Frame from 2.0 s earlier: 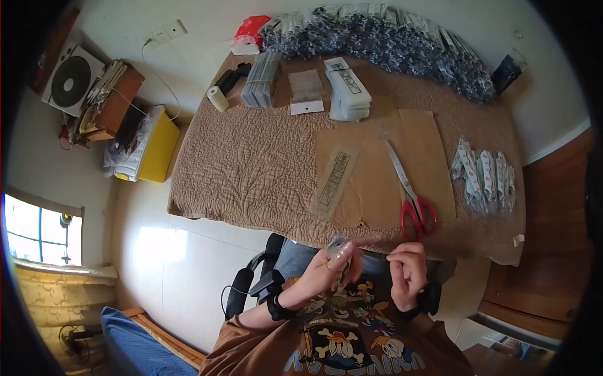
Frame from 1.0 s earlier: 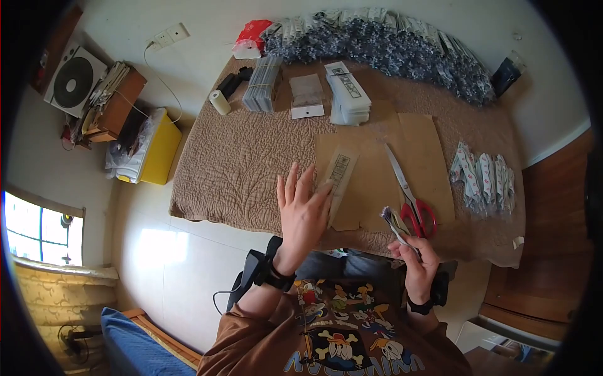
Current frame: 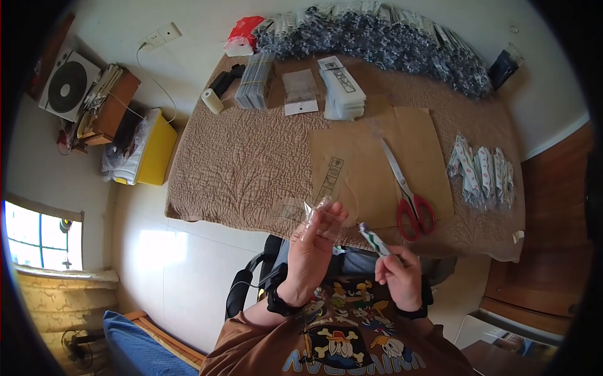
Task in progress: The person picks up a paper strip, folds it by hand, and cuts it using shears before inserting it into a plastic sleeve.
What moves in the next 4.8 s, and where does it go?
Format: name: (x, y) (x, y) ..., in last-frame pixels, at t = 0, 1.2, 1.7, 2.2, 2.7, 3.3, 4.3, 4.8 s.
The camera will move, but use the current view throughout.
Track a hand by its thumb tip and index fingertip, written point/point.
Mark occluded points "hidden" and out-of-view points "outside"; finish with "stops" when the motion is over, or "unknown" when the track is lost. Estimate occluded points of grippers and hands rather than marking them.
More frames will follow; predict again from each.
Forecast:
folded floral paper strip bundle: (378, 243) (369, 244) (370, 244) (364, 240) (364, 242) (349, 238) hidden hidden
clear printed plastic sleeve: (300, 211) (299, 209) (316, 211) (332, 218) (359, 240) (345, 236) hidden hidden
long white floral paper strip: hidden hidden hidden hidden hidden hidden (325, 279) (279, 255)
left hand: (315, 215)/(330, 202) (313, 208)/(328, 196) (349, 223)/(360, 215) (348, 228)/(359, 218) (358, 241)/(370, 232) (338, 225)/(356, 223) (275, 266)/(301, 271) (205, 232)/(220, 212)
right hand: (392, 257)/(386, 251) (379, 260)/(376, 248) (384, 253)/(374, 250) (386, 251)/(378, 256) (390, 258)/(388, 252) (392, 266)/(388, 256) (346, 282)/(342, 273) (440, 272)/(444, 270)

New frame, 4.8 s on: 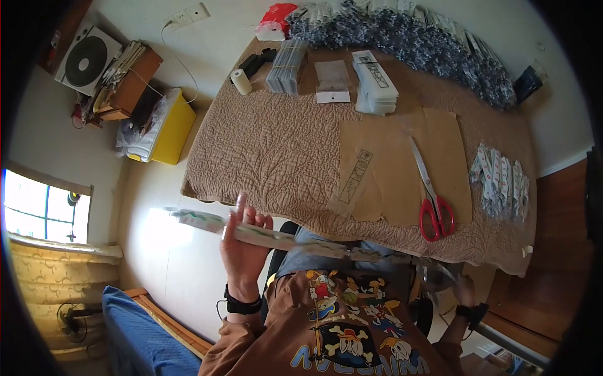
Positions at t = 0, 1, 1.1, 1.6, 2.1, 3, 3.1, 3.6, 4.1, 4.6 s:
long white floral paper strip: (297, 243) (347, 242) (343, 241) (333, 245) (359, 240) (334, 235) (322, 233) (313, 247) (348, 250) (348, 242)
left hand: (226, 212)/(243, 194) (354, 249)/(361, 211) (359, 245)/(363, 214) (311, 209)/(344, 198) (373, 238)/(373, 209) (322, 195)/(342, 185) (286, 188)/(315, 172) (272, 194)/(299, 172) (297, 197)/(336, 180) (360, 228)/(367, 209)
right hand: (449, 277)/(453, 276) (378, 259)/(372, 265) (370, 260)/(366, 265) (389, 271)/(386, 269) (380, 258)/(370, 260) (397, 281)/(391, 282) (412, 287)/(405, 287) (414, 282)/(407, 276) (425, 334)/(415, 333) (379, 271)/(366, 272)

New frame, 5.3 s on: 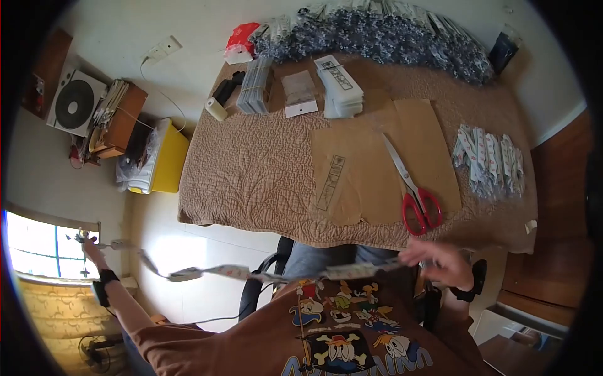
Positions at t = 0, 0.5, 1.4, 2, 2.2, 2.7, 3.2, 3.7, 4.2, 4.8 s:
long white floral paper strip: (236, 273) (238, 258) (259, 262) (427, 253) (469, 264) (492, 267) (372, 197) (351, 230) (338, 234) (330, 236)
red-handled shears: (413, 187) (412, 189) (344, 276) (423, 188) stops
left hand: (97, 225)/(97, 224) (222, 246)/(235, 230) (262, 247)/(272, 229) (418, 265)/(426, 220) (460, 289)/(464, 229) (479, 286)/(488, 258) (359, 171)/(377, 161) (285, 178)/(304, 164) (266, 181)/(286, 164) (231, 182)/(245, 162)
right hand: (420, 274)/(412, 239) (412, 215)/(418, 189) (338, 300)/(335, 275) (434, 252)/(436, 234) (491, 250)/(484, 244) (515, 266)/(504, 256) (429, 259)/(414, 268) (415, 264)/(409, 271) (404, 270)/(397, 278) (418, 269)/(412, 277)

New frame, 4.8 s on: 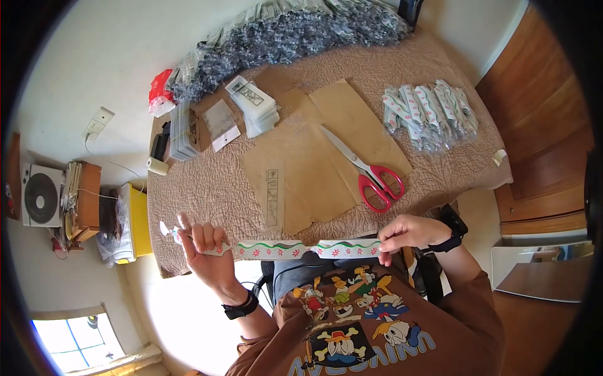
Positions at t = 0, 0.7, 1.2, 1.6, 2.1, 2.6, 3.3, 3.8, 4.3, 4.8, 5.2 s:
long white floral paper strip: (278, 250) (268, 241) (246, 213) (236, 211) (229, 199) (237, 200) (244, 209) (245, 236) (242, 223) stops
left hand: (179, 232)/(183, 211) (130, 253)/(130, 230) (181, 230)/(153, 223) (334, 230)/(323, 203) (324, 237)/(336, 225) (338, 244)/(349, 237) (346, 243)/(353, 232) (308, 231)/(313, 232) (312, 236)/(319, 232) (310, 236)/(318, 233) (307, 235)/(317, 233)
right hand: (384, 249)/(382, 258) (397, 222)/(394, 221) (341, 181)/(336, 175) (330, 185)/(325, 179) (316, 200)/(315, 193) (316, 208)/(311, 196) (327, 218)/(328, 206) (324, 226)/(326, 219) (325, 223)/(326, 219) (314, 230)/(300, 216) (313, 232)/(298, 224)

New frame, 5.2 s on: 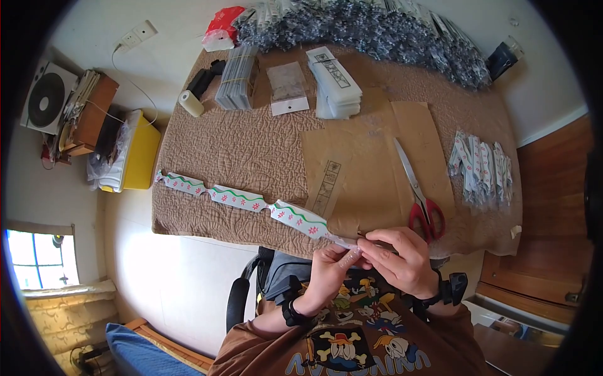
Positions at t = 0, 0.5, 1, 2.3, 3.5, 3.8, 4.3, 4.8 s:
long white floral paper strip: (287, 213) (294, 216) (293, 218) (321, 272) (344, 248) (324, 253) (346, 249) (359, 247)
left hand: (358, 248)/(367, 249) (364, 254)/(372, 253) (362, 253)/(374, 243) (297, 243)/(338, 213) (353, 234)/(369, 215) (241, 204)/(284, 178) (351, 225)/(374, 213) (341, 226)/(369, 203)
right hand: (373, 250)/(367, 240) (385, 241)/(386, 238) (386, 258)/(380, 252) (411, 282)/(412, 258) (379, 272)/(369, 277) (423, 293)/(415, 295) (382, 271)/(370, 280) (414, 268)/(396, 285)

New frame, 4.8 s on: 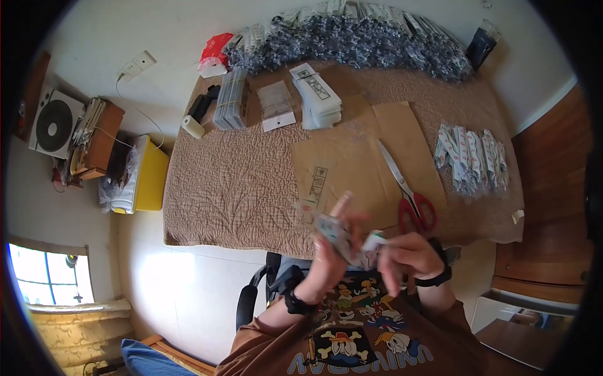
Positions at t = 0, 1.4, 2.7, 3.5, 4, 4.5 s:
long white floral paper strip: (341, 239) (353, 245) (356, 246) (359, 253) (351, 257) (343, 238)
left hand: (322, 221)/(350, 199) (347, 243)/(366, 235) (374, 251)/(382, 253) (375, 261)/(384, 259) (356, 240)/(368, 216) (323, 224)/(334, 201)
right hand: (396, 256)/(381, 273) (370, 256)/(370, 250) (373, 246)/(368, 227) (380, 257)/(372, 250) (360, 268)/(356, 255) (362, 251)/(355, 239)

